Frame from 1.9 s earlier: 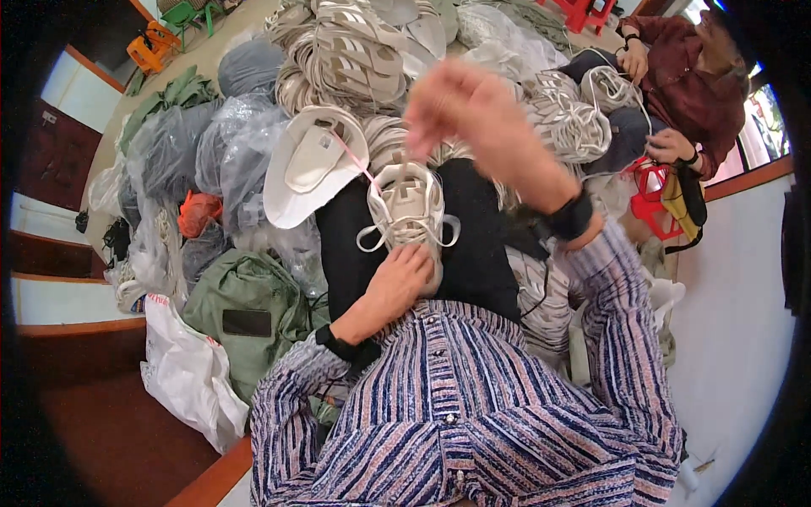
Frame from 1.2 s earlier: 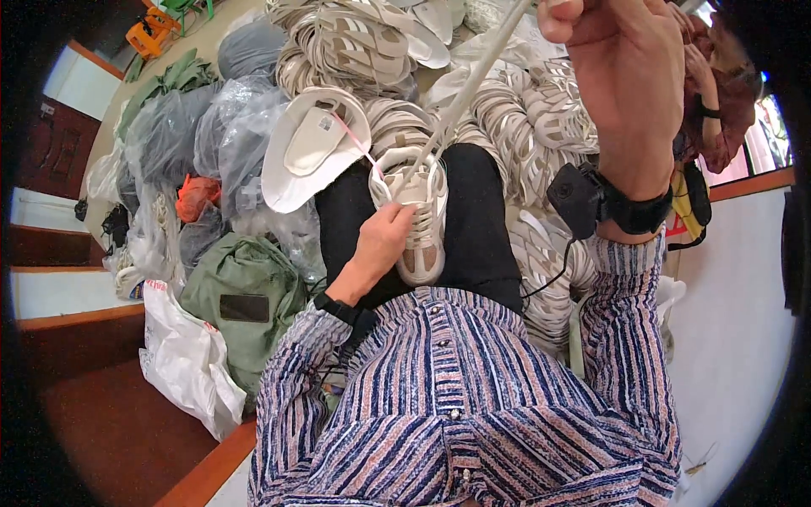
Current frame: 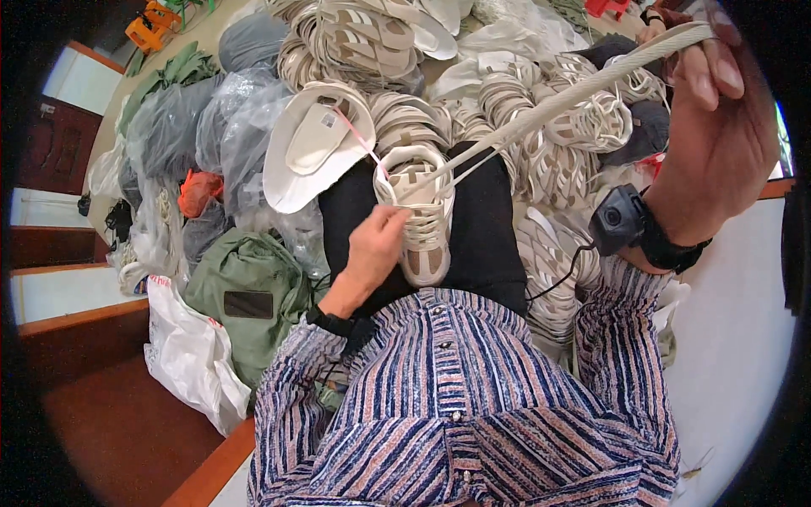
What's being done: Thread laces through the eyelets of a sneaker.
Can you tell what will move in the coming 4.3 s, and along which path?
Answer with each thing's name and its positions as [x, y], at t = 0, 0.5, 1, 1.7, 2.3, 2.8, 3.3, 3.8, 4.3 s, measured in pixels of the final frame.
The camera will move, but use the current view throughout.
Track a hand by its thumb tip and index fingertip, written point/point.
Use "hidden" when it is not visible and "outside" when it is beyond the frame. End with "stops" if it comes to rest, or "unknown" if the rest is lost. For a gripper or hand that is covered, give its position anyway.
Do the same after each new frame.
off-white flat shoelace: [437, 181] [421, 181] [416, 199] [470, 157] [431, 174] [418, 190] [412, 196] [415, 201] [419, 205]
left hand: [399, 228]/[408, 214] [406, 234]/[405, 230] [384, 215]/[376, 225] [387, 222]/[388, 237] [401, 192]/[401, 184] [303, 127]/[316, 129] [330, 196]/[299, 182] [352, 193]/[353, 180] [366, 198]/[364, 210]

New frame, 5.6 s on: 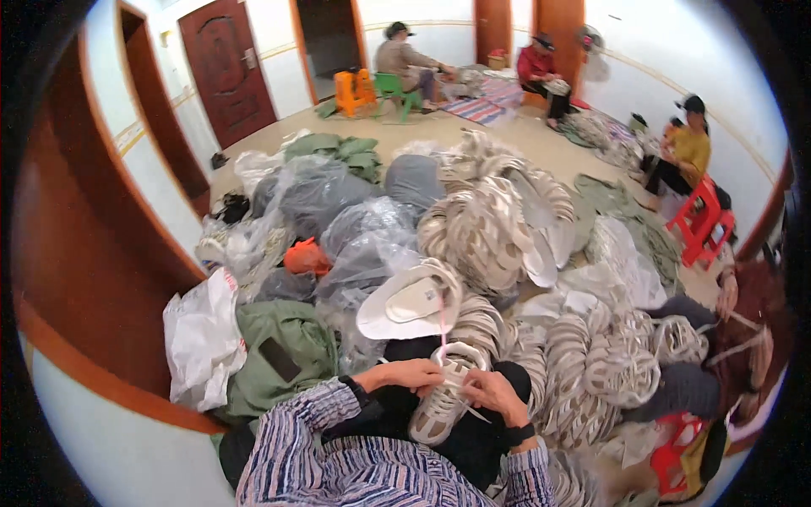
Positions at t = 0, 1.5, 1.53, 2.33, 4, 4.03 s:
left hand: [445, 378]/[430, 387] [389, 352]/[385, 357] [387, 349]/[384, 354] [316, 314]/[315, 313] [445, 375]/[446, 370] [446, 374]/[447, 369]
right hand: [464, 390]/[469, 387] [502, 390]/[509, 394] [505, 388]/[514, 392] [594, 443]/[597, 444] [470, 388]/[477, 392] [470, 388]/[477, 392]

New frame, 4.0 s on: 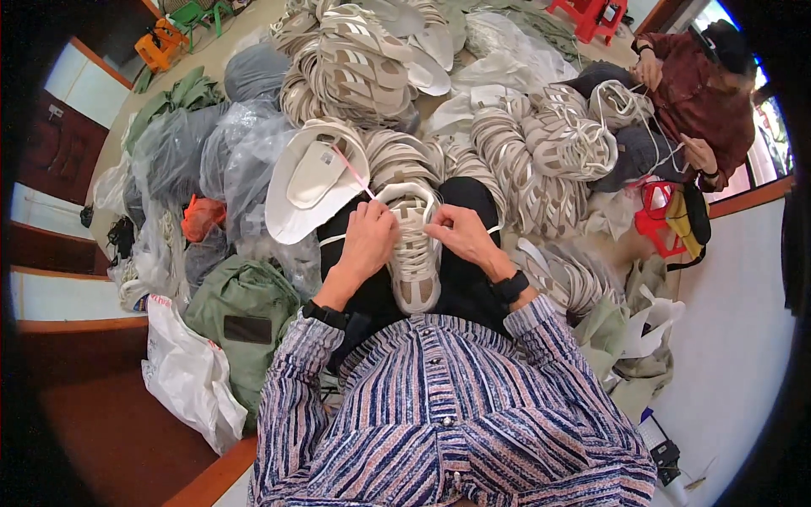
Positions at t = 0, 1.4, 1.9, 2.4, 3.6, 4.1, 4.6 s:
left hand: [394, 229]/[391, 224] [392, 250]/[385, 228] [376, 245]/[385, 224] [379, 244]/[387, 223] [394, 240]/[393, 232] [383, 242]/[381, 237] [374, 232]/[375, 224]
right hand: [428, 228]/[437, 228] [432, 232]/[432, 212] [425, 248]/[426, 243] [421, 244]/[425, 238] [445, 231]/[446, 224] [436, 225]/[444, 227] [446, 221]/[456, 222]

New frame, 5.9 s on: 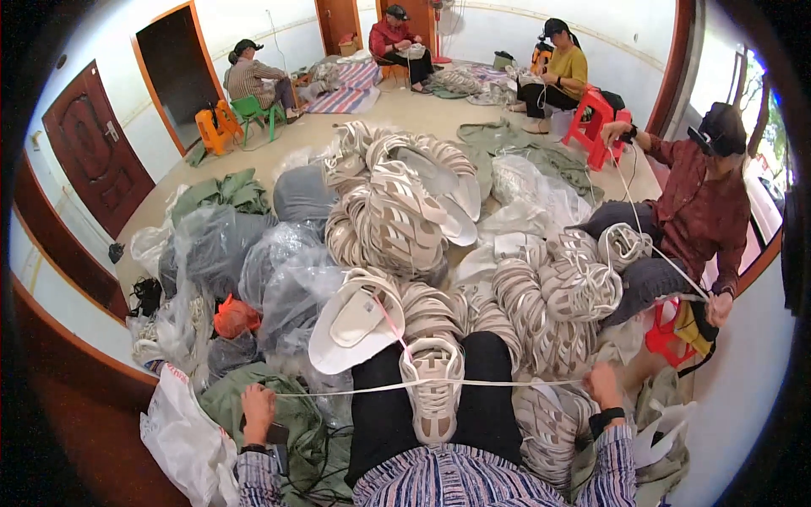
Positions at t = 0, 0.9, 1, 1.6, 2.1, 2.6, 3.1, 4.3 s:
left hand: [273, 393]/[269, 392] [356, 350]/[357, 341] [390, 360]/[391, 359] [406, 373]/[399, 373] [406, 373]/[399, 374] [405, 374]/[400, 362] [401, 374]/[409, 366] [414, 330]/[417, 339]
right hand: [585, 379]/[589, 376] [507, 343]/[507, 333] [476, 353]/[472, 352] [458, 374]/[461, 374] [453, 376]/[457, 372] [451, 372]/[450, 355] [448, 372]/[448, 365] [429, 329]/[428, 338]

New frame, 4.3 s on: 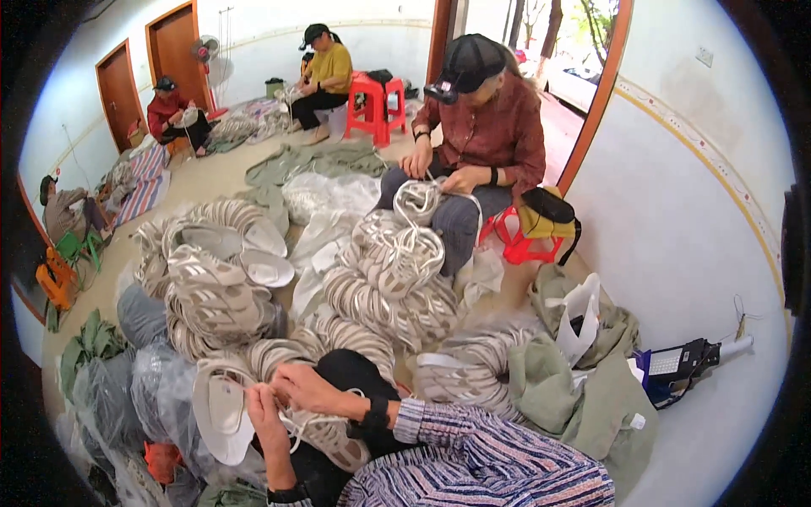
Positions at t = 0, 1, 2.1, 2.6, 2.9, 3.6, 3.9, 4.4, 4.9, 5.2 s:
left hand: [264, 388]/[273, 395] [288, 406]/[272, 400] [333, 432]/[331, 421] [344, 454]/[342, 448] [346, 455]/[344, 445] [290, 421]/[285, 413] [309, 427]/[306, 423] [348, 436]/[344, 435] [331, 454]/[328, 451] [336, 431]/[332, 428]
right hand: [275, 381]/[282, 388] [290, 402]/[288, 400] [255, 357]/[256, 356] [269, 354]/[269, 355] [266, 355]/[268, 356] [278, 348]/[279, 350] unknown

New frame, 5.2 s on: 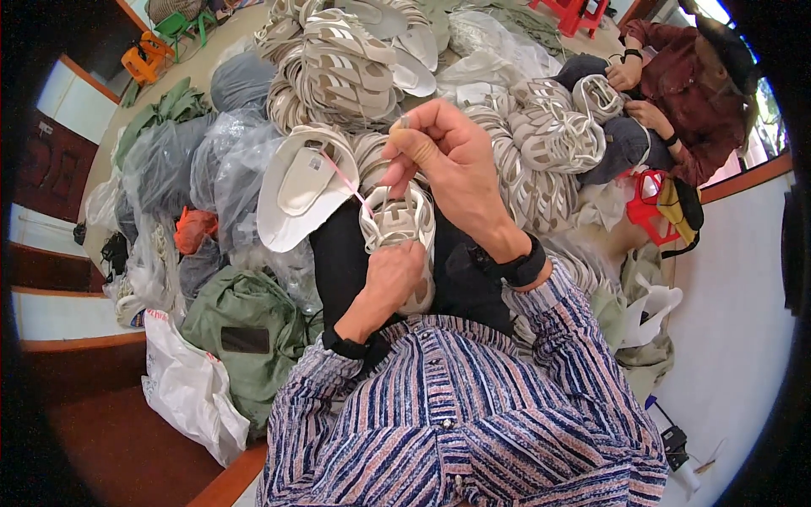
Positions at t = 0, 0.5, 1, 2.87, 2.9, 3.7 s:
left hand: [413, 263]/[412, 257] [422, 266]/[414, 270] [417, 285]/[415, 283] [422, 246]/[416, 249] [422, 249]/[416, 252] [382, 251]/[374, 247]
right hand: [400, 132]/[399, 132] [401, 142]/[403, 145] [397, 165]/[397, 169] [406, 134]/[408, 135] [405, 135]/[407, 136] [448, 138]/[448, 142]

